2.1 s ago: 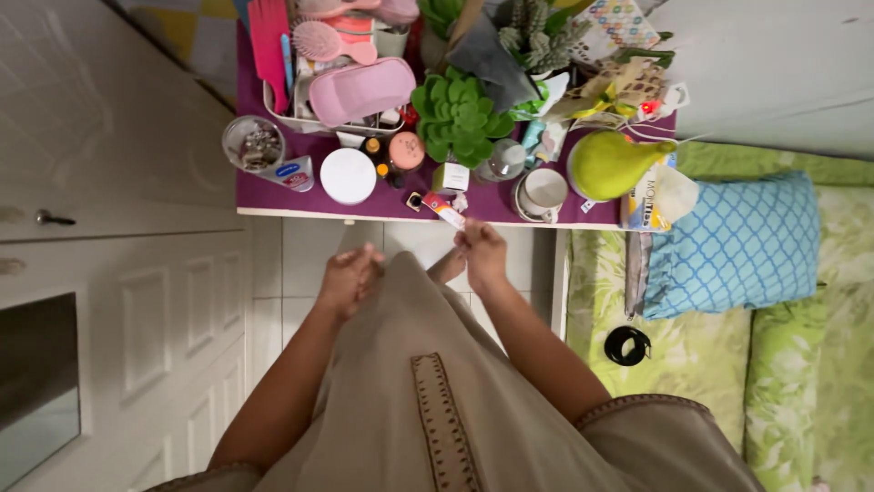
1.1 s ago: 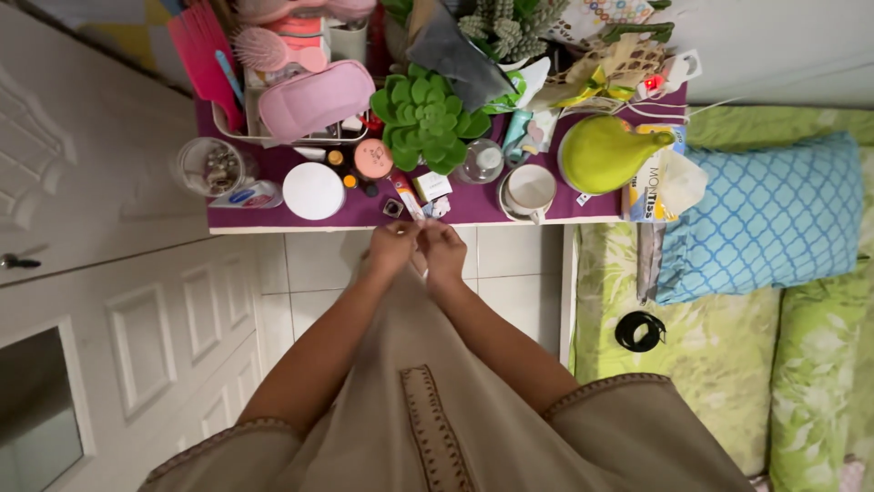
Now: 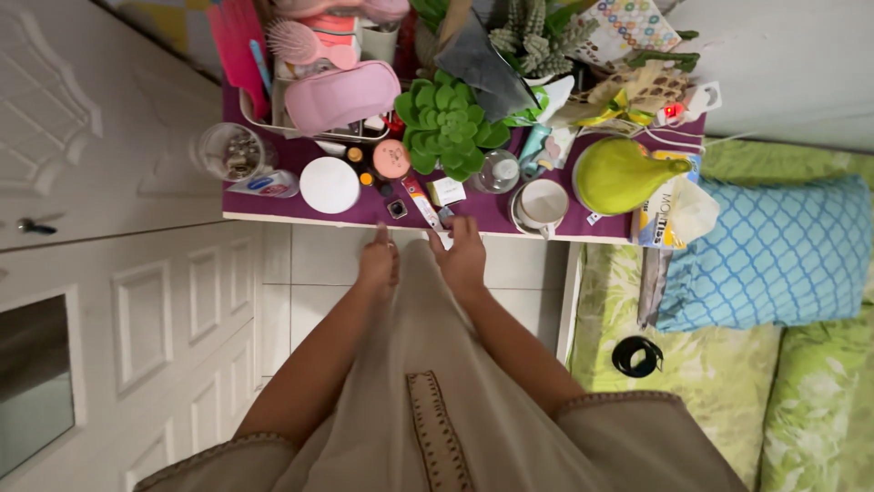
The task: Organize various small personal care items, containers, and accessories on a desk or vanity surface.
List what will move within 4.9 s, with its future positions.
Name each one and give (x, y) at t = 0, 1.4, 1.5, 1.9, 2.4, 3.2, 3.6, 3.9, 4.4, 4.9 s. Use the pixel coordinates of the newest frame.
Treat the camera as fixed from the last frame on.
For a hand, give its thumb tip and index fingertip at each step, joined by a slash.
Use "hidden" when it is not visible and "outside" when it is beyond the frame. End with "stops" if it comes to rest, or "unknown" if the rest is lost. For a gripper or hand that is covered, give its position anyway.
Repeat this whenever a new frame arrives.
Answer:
Vaseline lotion tube: (268, 183) (269, 192) (273, 193) (276, 197) (289, 237) (445, 220) (505, 244) (519, 255) (439, 205) (431, 194)
small green and white box: (445, 191) (445, 191) (445, 191) (445, 191) (445, 191) (445, 191) (471, 198) (481, 212) (472, 199) (472, 199)
small crumpled wrapper: (447, 216) (414, 261) (391, 265) hidden hidden hidden hidden hidden hidden hidden
left hand: (384, 228)/(389, 254) (279, 215)/(263, 194) (285, 214)/(271, 193) (303, 212)/(270, 192) (302, 245)/(288, 219) (439, 255)/(433, 228) (474, 223)/(459, 181) (471, 232)/(472, 195) (417, 249)/(413, 231) (417, 237)/(428, 217)
right hand: (433, 233)/(446, 224) (434, 248)/(425, 251) (407, 251)/(401, 253) (347, 212)/(345, 219) (343, 226)/(348, 232) (470, 225)/(473, 220) (531, 257)/(532, 249) (545, 270)/(544, 260) (459, 219)/(461, 209) (461, 197)/(451, 183)

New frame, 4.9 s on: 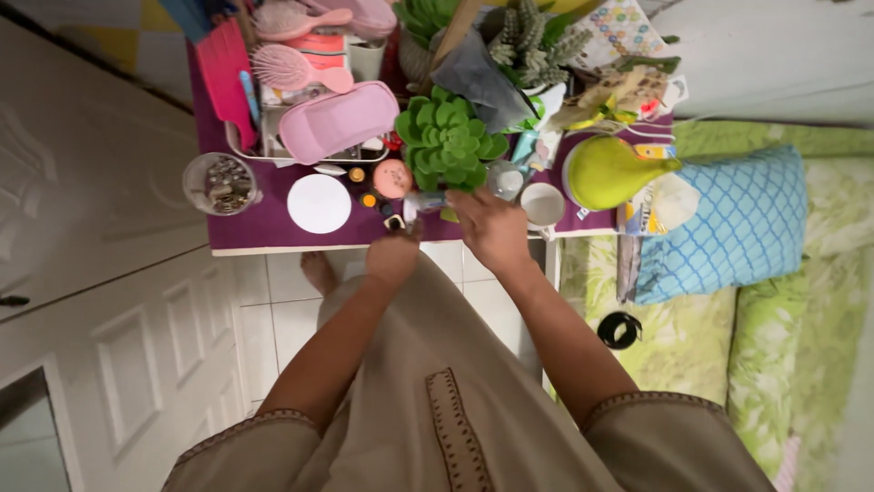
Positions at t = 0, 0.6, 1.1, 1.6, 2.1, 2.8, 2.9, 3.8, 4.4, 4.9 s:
Vaseline lotion tube: (427, 204) (442, 199) (443, 190) stops
teal tube: (523, 146) (523, 146) (514, 144) (513, 146) (540, 209) (415, 265) (399, 258) (352, 201) (315, 157) (315, 157)
clear plastic cup of pins: (220, 183) (220, 183) (220, 183) (220, 183) (220, 183) (220, 183) (220, 183) (243, 185) (268, 188) (263, 167)
left hand: (408, 244)/(417, 223) (421, 241)/(417, 231) (420, 249)/(412, 249) (445, 187)/(430, 193) (515, 213)/(526, 165) (414, 284)/(403, 268) (399, 276)/(391, 250) (271, 218)/(230, 180) (290, 221)/(252, 193) (287, 223)/(269, 227)
right hand: (461, 206)/(451, 194) (470, 204)/(473, 191) (519, 132)/(534, 135) (518, 125)/(518, 134) (544, 179)/(534, 193) (434, 268)/(435, 260) (422, 259)/(423, 250) (317, 168)/(325, 171) (379, 263)/(382, 261) (493, 278)/(487, 265)

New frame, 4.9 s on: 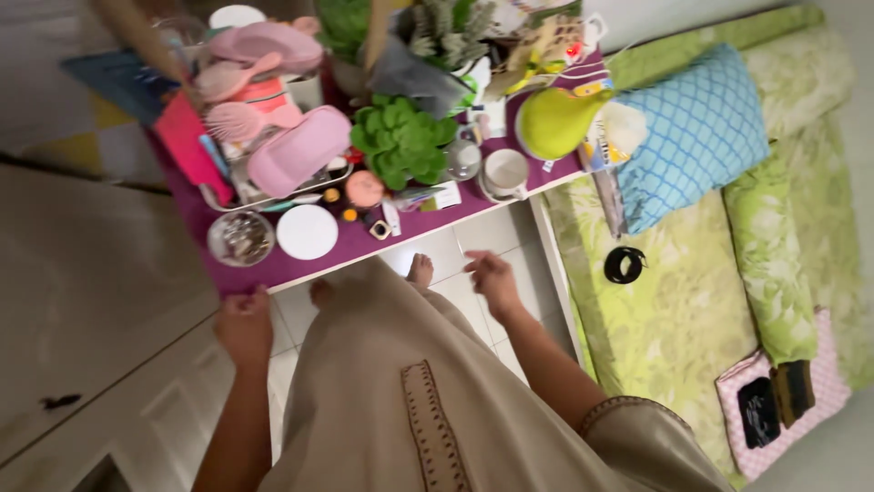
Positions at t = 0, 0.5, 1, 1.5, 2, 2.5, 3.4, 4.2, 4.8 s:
small white tag: (548, 165) (548, 165) (544, 168) (424, 277) (365, 252) (371, 237) hidden hidden hidden
left hand: (267, 290)/(253, 299) (453, 231)/(439, 240) (497, 218)/(483, 230) (407, 280)/(391, 272) (370, 268)/(370, 269) (370, 237)/(379, 240) (360, 231)/(361, 228) (467, 226)/(463, 219) (471, 230)/(466, 222)
right hand: (473, 268)/(464, 258) (539, 170)/(550, 173) (525, 176)/(528, 187) (441, 276)/(442, 272) (385, 273)/(385, 278) (375, 246)/(372, 251) (525, 195)/(518, 197) (521, 137)/(539, 140) (524, 166)/(531, 172)

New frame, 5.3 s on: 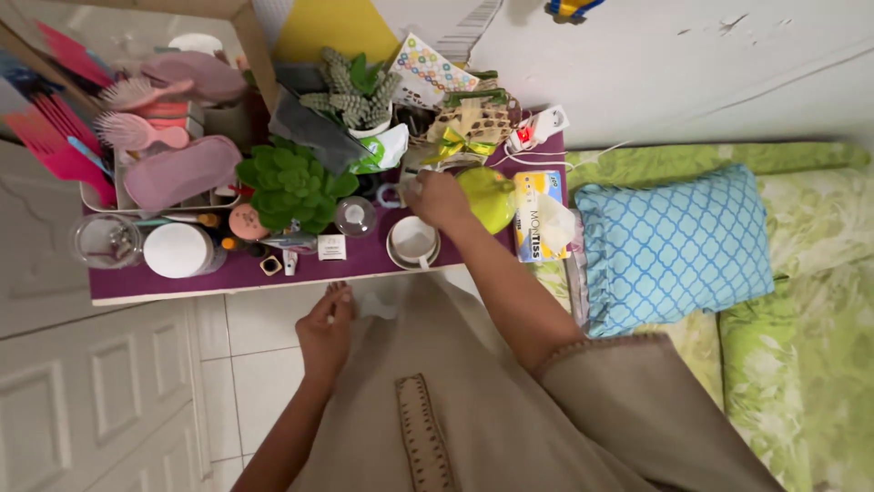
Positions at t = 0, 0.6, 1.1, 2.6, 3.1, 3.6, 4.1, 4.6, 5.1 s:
flat white packet: (420, 178) (420, 178) (420, 178) (413, 179) (414, 179) (416, 178) (418, 177) (267, 173) (269, 134)
blue and pink plastic clip: (392, 195) (392, 195) (392, 195) (392, 195) (392, 195) (396, 192) (381, 196) (201, 190) (166, 233)
left hand: (345, 296)/(346, 288) (308, 276)/(313, 266) (308, 279)/(311, 269) (296, 281)/(299, 271) (247, 301)/(252, 292) (244, 303)/(249, 293) (257, 282)/(262, 275) (241, 182)/(236, 170) (192, 209)/(204, 196)
right hand: (408, 187)/(420, 184) (449, 208)/(497, 213) (449, 204)/(490, 220) (431, 186)/(432, 179) (387, 199)/(411, 171) (403, 197)/(424, 178) (400, 195)/(419, 154) (251, 213)/(257, 177) (253, 142)/(262, 122)

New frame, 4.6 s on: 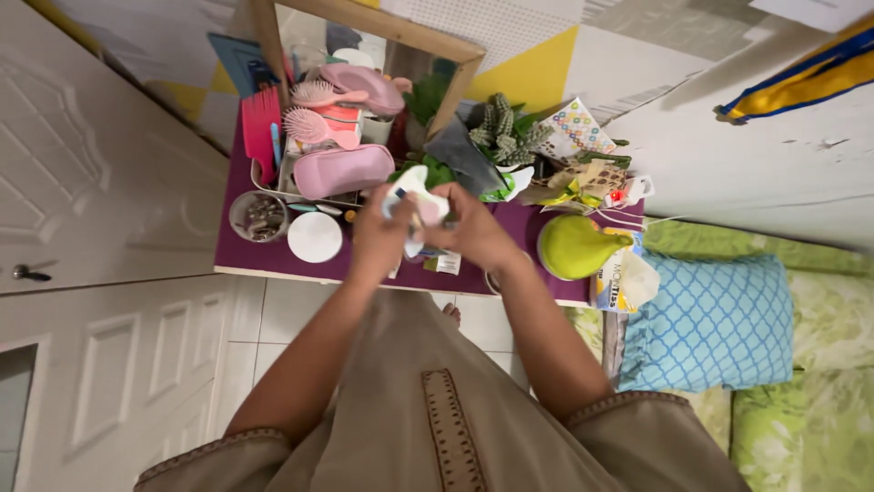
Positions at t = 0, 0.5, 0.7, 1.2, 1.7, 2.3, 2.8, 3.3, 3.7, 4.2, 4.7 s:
tissue pack: (625, 276) (625, 276) (625, 276) (625, 276) (625, 276) (625, 276) (625, 276) (644, 275) (624, 266) stops
flat white packet: (414, 191) (426, 159) (433, 135) (395, 134) (396, 154) stops
blue and pink plastic clip: (414, 206) (365, 234) (319, 249) (276, 270) hidden hidden hidden hidden hidden hidden hidden
left hand: (418, 201)/(405, 188) (361, 214)/(366, 203) (307, 217)/(323, 226) (292, 243)/(283, 251) (309, 232)/(325, 260) (411, 288)/(413, 312) (474, 311)/(469, 320) (538, 318)/(517, 322) (534, 318)/(526, 327) (500, 300)/(490, 313) (499, 295)/(493, 308)
right hand: (425, 230)/(434, 199) (439, 169)/(449, 153) (449, 147)/(452, 136) (408, 146)/(409, 131) (431, 214)/(411, 195) (436, 304)/(427, 287) (494, 343)/(514, 284) (624, 303)/(675, 296) (604, 295)/(635, 295) (618, 310)/(639, 286) (574, 279)/(630, 248)

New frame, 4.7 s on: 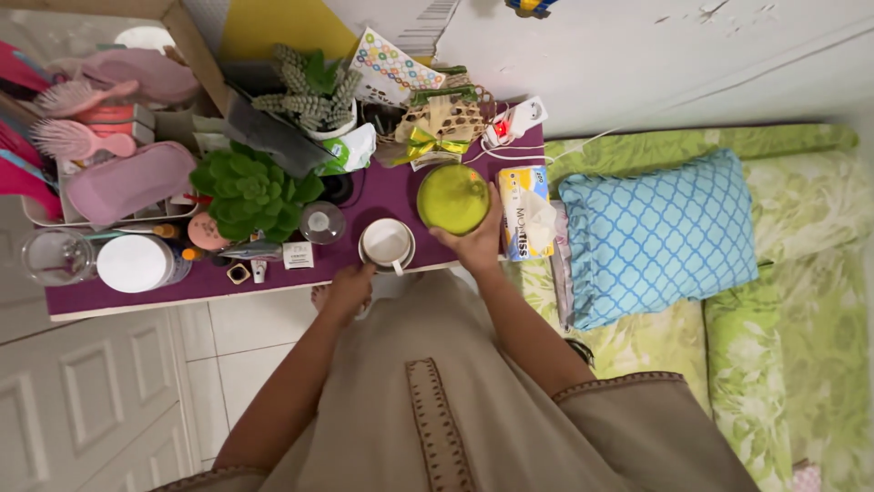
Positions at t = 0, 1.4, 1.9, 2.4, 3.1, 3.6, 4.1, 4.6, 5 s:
small green and white box: (298, 256) (288, 252) (269, 247) (234, 263) (187, 270) stops
green pear-shaped container: (455, 200) (403, 199) stops
small clear bottle: (321, 223) (294, 222) (247, 227) stops
left hand: (373, 263)/(374, 277) (311, 267)/(287, 272) (256, 288)/(243, 296) (189, 320)/(181, 320) (90, 279)/(57, 261) (164, 316)/(159, 331) outside (9, 166)/(19, 164) (70, 148)/(75, 148)
right hand: (431, 231)/(494, 183) (291, 244)/(293, 196) (305, 288)/(312, 266) (235, 279)/(272, 250) (319, 333)/(345, 321) (376, 317)/(389, 310) (414, 333)/(426, 325) (370, 353)/(383, 345) (359, 380)/(372, 374)

